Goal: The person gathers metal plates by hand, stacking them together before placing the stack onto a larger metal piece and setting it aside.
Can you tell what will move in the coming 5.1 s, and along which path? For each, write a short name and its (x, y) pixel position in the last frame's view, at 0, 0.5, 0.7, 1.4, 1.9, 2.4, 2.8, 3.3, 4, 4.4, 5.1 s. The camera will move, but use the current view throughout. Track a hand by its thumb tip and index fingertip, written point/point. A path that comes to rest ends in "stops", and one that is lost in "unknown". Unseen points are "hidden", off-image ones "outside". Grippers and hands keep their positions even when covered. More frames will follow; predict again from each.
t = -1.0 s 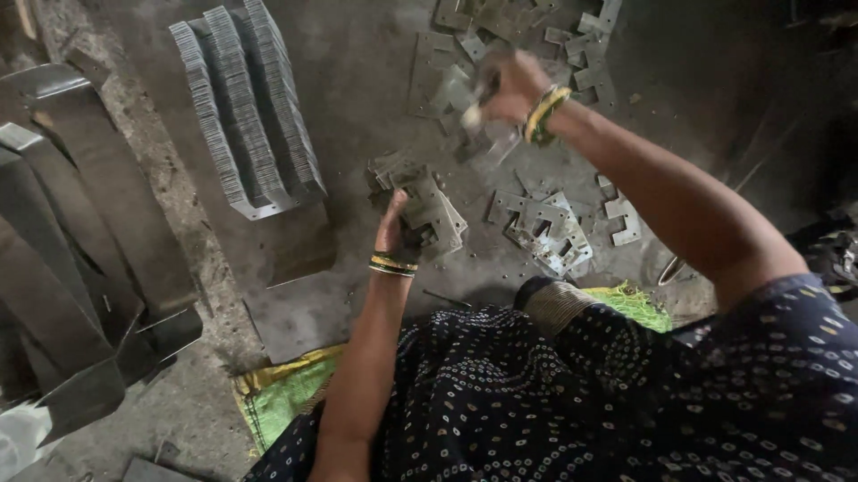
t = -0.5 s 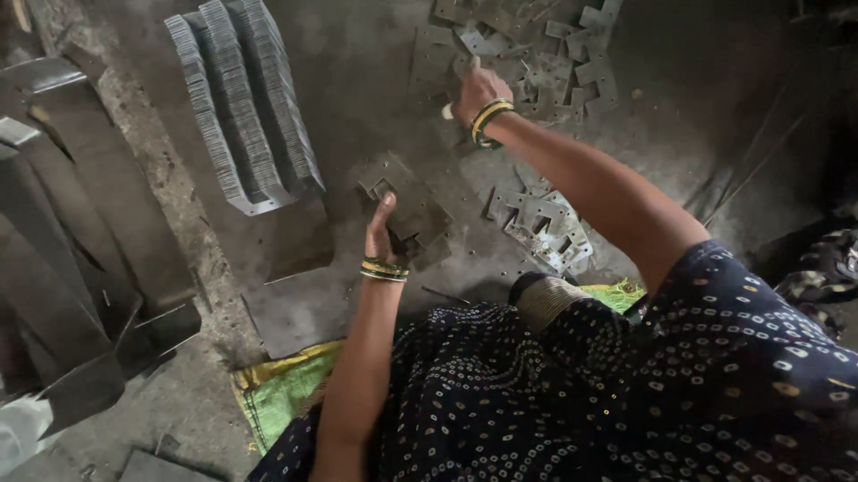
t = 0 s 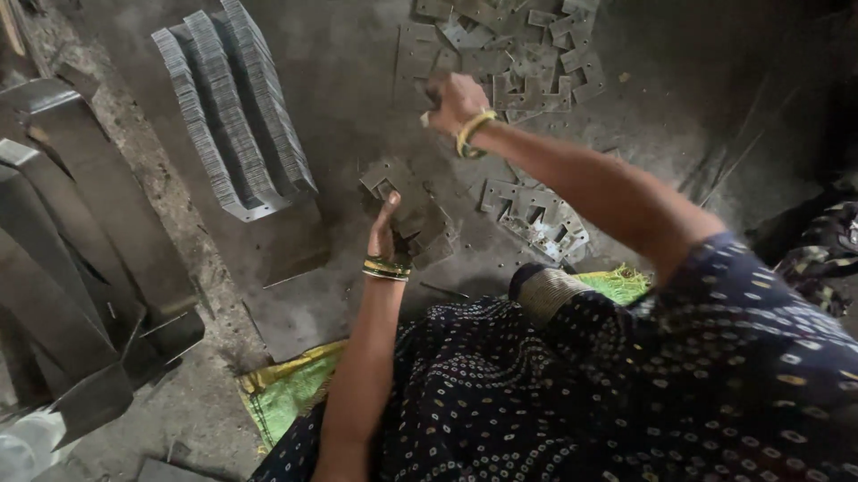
stack of E-shaped metal plates: (408, 209) (417, 211) (418, 203) (419, 201) (429, 184) (420, 193) (423, 189) (423, 195) (416, 156) (475, 140) (410, 171)
E-shaped metal plate: hidden hidden hidden hidden hidden hidden (464, 159) (448, 181) hidden hidden hidden
left hand: (393, 195)/(405, 184) (382, 192)/(408, 184) (397, 196)/(412, 183) (399, 193)/(411, 181) (407, 180)/(422, 169) (412, 189)/(413, 176) (415, 187)/(423, 176) (391, 176)/(417, 166) (422, 170)/(419, 160) (455, 172)/(459, 127) (354, 149)/(348, 135)
right hand: (429, 115)/(424, 87) (538, 116)/(528, 87) (534, 126)/(526, 105) (502, 67)/(490, 56) (516, 83)/(542, 48) (499, 97)/(506, 78) (453, 187)/(457, 168) (451, 169)/(437, 174) (448, 157)/(443, 81) (473, 167)/(479, 117) (460, 165)/(442, 132)

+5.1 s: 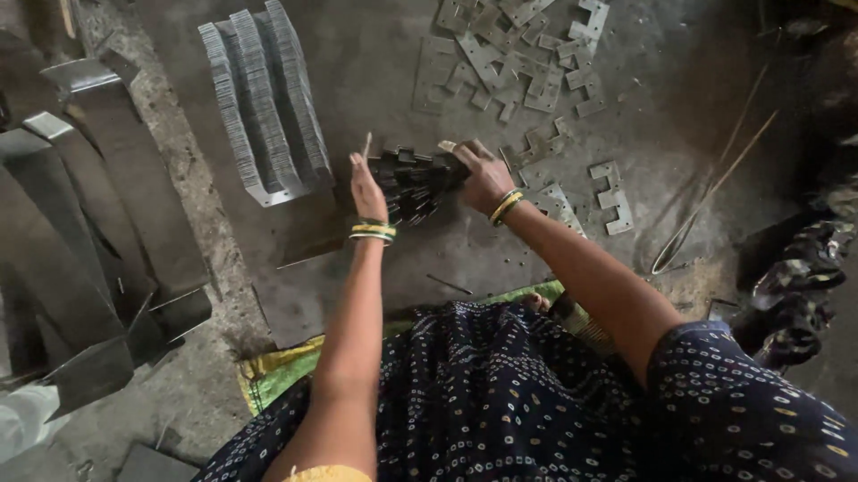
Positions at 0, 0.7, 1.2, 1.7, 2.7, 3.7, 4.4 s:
stack of E-shaped metal plates: (413, 185) (425, 164) (430, 160) (319, 208) (295, 217) stops
dark E-shaped metal plate: hidden hidden hidden (333, 307) (333, 307) (436, 225) hidden
left hand: (360, 161)/(354, 147) (372, 161)/(377, 149) (404, 188)/(393, 134) (293, 246)/(267, 188) (298, 281)/(295, 277) (427, 221)/(433, 217) (525, 187)/(519, 172)
right hand: (463, 180)/(447, 148) (441, 179)/(466, 119) (459, 173)/(458, 130) (356, 225)/(345, 172) (339, 222)/(329, 184) (553, 230)/(545, 207) (608, 210)/(637, 188)

